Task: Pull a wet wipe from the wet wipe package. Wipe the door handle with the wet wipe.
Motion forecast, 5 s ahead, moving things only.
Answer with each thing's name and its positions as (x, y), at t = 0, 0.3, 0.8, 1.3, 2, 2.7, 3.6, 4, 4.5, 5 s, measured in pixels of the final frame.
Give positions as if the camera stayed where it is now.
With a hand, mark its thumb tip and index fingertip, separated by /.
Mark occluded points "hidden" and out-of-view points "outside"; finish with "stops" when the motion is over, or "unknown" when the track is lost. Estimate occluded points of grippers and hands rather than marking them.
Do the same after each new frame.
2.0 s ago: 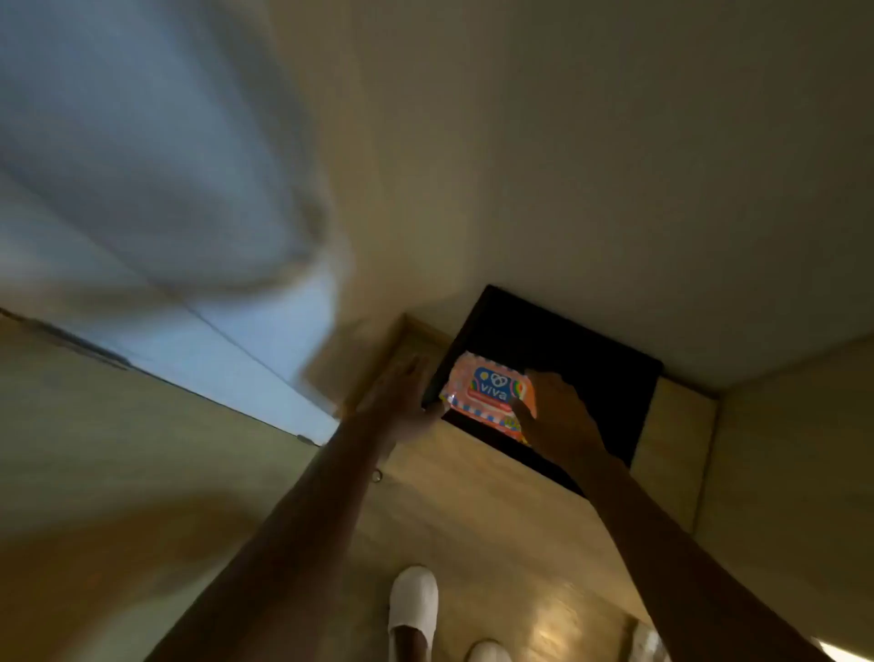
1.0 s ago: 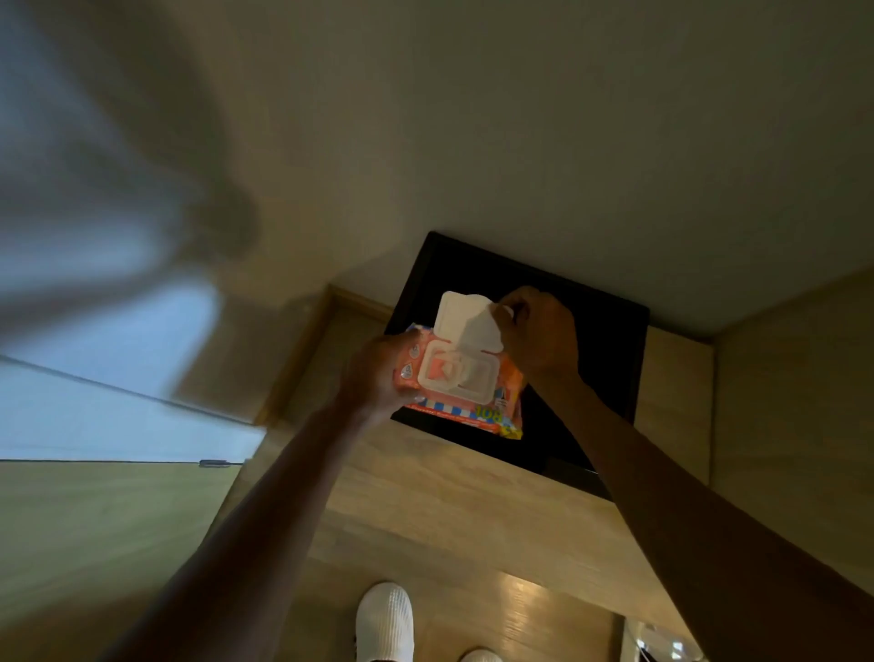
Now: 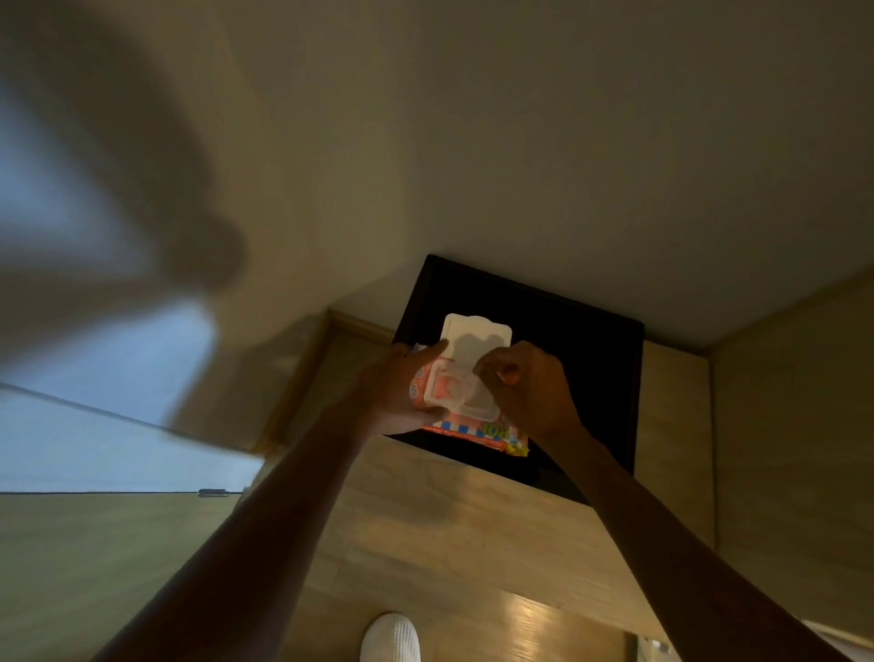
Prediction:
orange wet wipe package: (466, 401) (466, 402) (462, 402) (466, 403) (468, 401) (461, 398) (483, 439) (483, 439) (483, 439) hidden
white wet wipe: hidden hidden (468, 382) (481, 365) (488, 344) (504, 284) hidden hidden hidden hidden
right hand: (479, 370)/(481, 365) (448, 388)/(459, 367) (463, 372)/(466, 369) (495, 344)/(491, 346) (513, 299)/(505, 305) (556, 197)/(545, 200) unknown

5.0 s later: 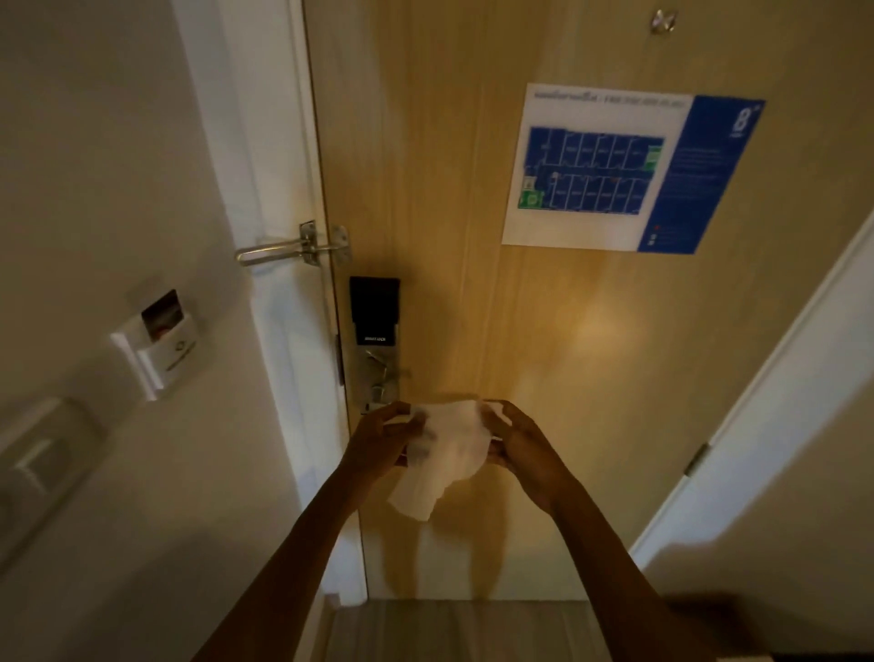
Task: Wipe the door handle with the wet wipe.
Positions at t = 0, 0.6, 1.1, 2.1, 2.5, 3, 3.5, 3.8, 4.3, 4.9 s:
white wet wipe: (442, 453) (444, 479) (459, 479) (405, 424) (404, 413) (400, 411) (402, 413) (403, 412) (423, 431) (399, 422)
left hand: (428, 419)/(425, 415) (432, 453)/(416, 420) (431, 471)/(416, 431) (381, 401)/(376, 407) (380, 387)/(374, 392) (364, 399)/(364, 394) (373, 399)/(370, 394) stops
right hand: (481, 411)/(472, 408) (467, 457)/(474, 407) (482, 444)/(468, 429) (430, 401)/(436, 405) (433, 391)/(438, 394) (380, 415)/(383, 392) (379, 412)/(384, 407) (389, 414)/(390, 405) (422, 421)/(421, 409) (401, 418)/(403, 407)

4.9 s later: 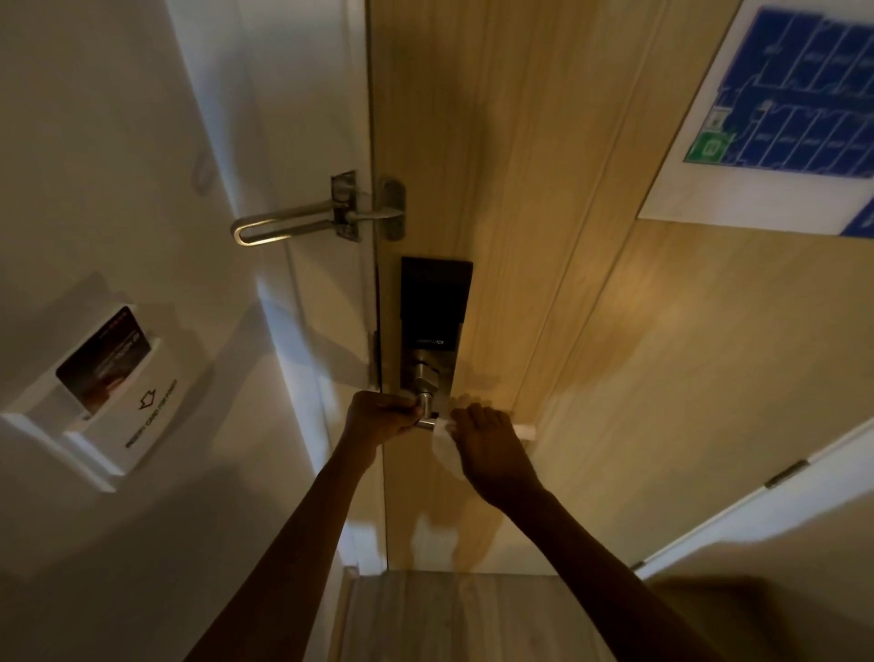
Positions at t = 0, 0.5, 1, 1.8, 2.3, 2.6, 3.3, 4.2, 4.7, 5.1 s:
white wet wipe: (453, 442) (451, 444) (459, 434) (437, 436) (432, 434) (474, 445) (440, 440) (526, 457) (497, 441) (517, 442)
right hand: (456, 438)/(457, 421) (464, 434)/(467, 428) (467, 431)/(471, 424) (436, 433)/(441, 420) (438, 443)/(435, 424) (471, 441)/(471, 424) (437, 436)/(442, 424) (531, 430)/(526, 430) (512, 420)/(503, 418) (542, 424)/(527, 415)

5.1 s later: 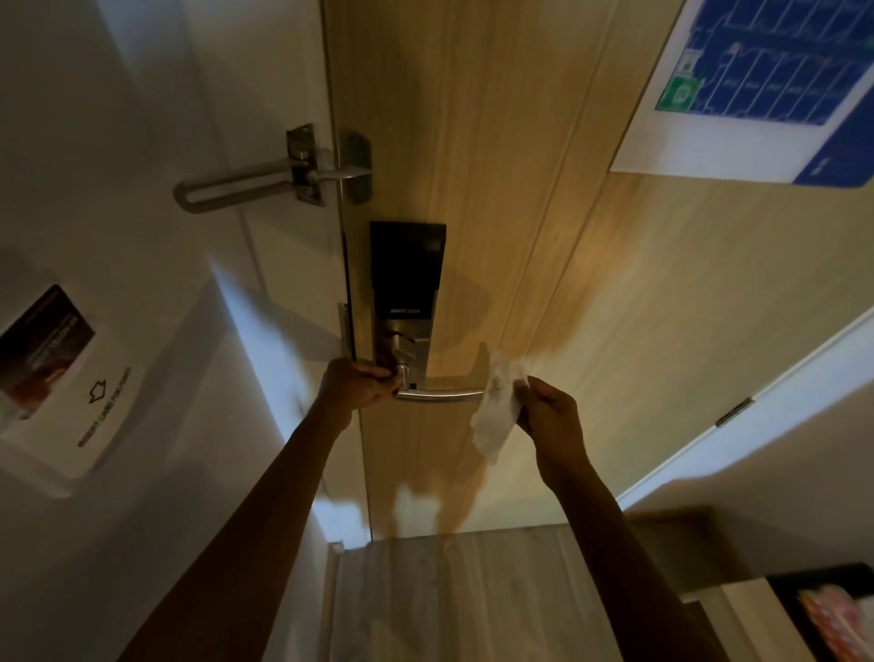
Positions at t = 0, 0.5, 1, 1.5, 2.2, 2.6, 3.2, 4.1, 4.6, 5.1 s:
white wet wipe: (497, 405) (455, 395) (488, 393) (456, 396) (435, 405) (404, 401) (411, 403) (432, 402) (445, 404) (443, 404)
right hand: (520, 386)/(505, 378) (466, 393)/(451, 379) (494, 384)/(490, 380) (473, 391)/(473, 383) (443, 401)/(437, 388) (418, 399)/(417, 383) (416, 402)/(414, 382) (439, 413)/(439, 388) (450, 410)/(449, 393) (445, 401)/(443, 388)

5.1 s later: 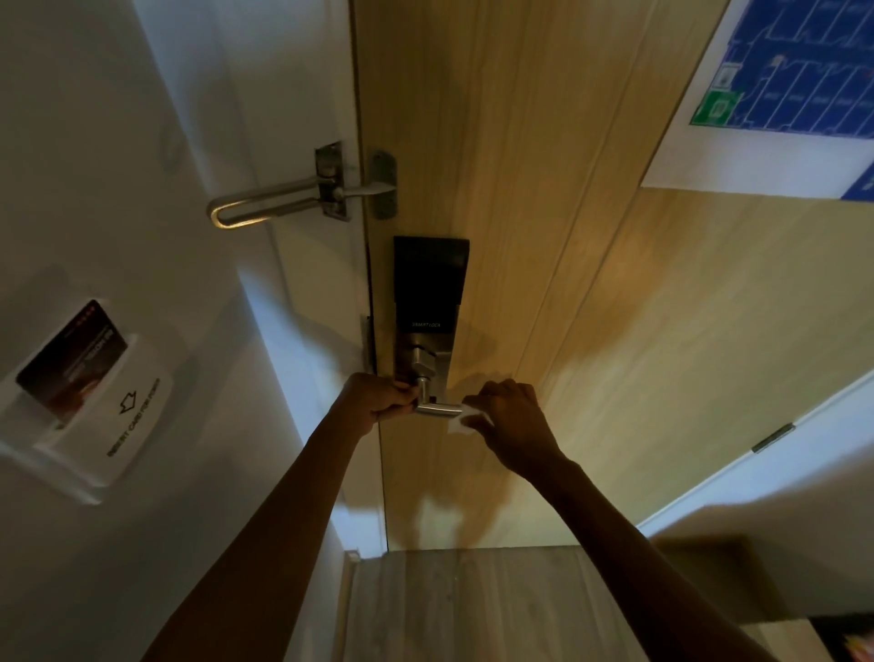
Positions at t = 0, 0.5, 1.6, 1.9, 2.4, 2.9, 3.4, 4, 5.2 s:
white wet wipe: (463, 419) (471, 420) (475, 420) (492, 418) (494, 414) (499, 414) (503, 409) (492, 408) (441, 399)
right hand: (464, 416)/(463, 403) (472, 419)/(472, 407) (485, 427)/(478, 409) (498, 421)/(489, 404) (488, 418)/(497, 410) (488, 417)/(491, 405) (503, 407)/(499, 403) (498, 415)/(486, 392) (428, 400)/(437, 415)

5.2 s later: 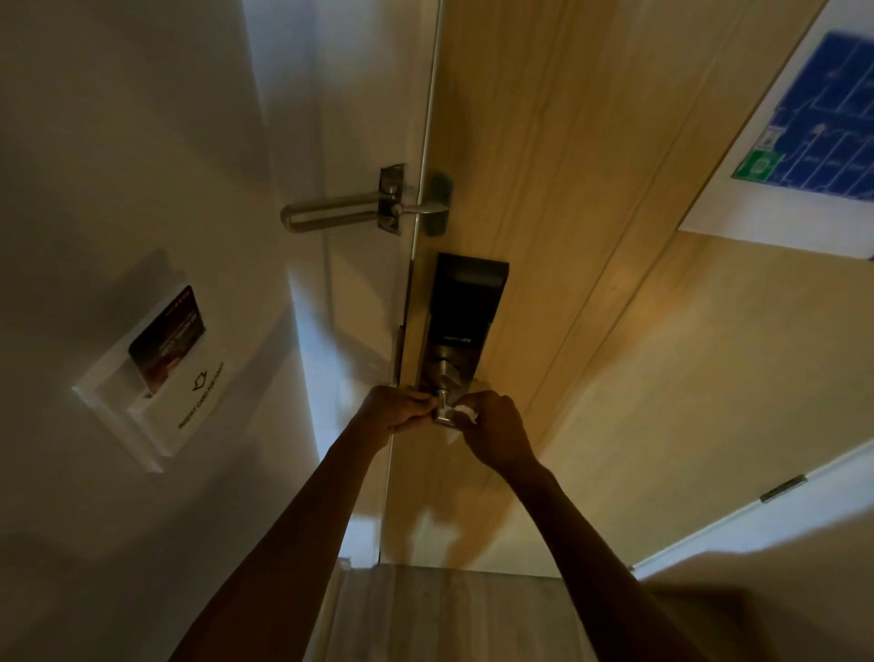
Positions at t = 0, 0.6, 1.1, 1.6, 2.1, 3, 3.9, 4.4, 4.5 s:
white wet wipe: (462, 412) (446, 400) (442, 400) (443, 403) (448, 406) (457, 404) (461, 446) hidden hidden
left hand: (437, 405)/(435, 403) (422, 376)/(419, 374) (419, 355)/(417, 379) stops
right hand: (449, 412)/(456, 428) (441, 401)/(439, 397) (444, 420)/(437, 404) (448, 416)/(443, 411) (453, 399)/(446, 405) (463, 417)/(454, 413) (465, 447)/(452, 441) unknown

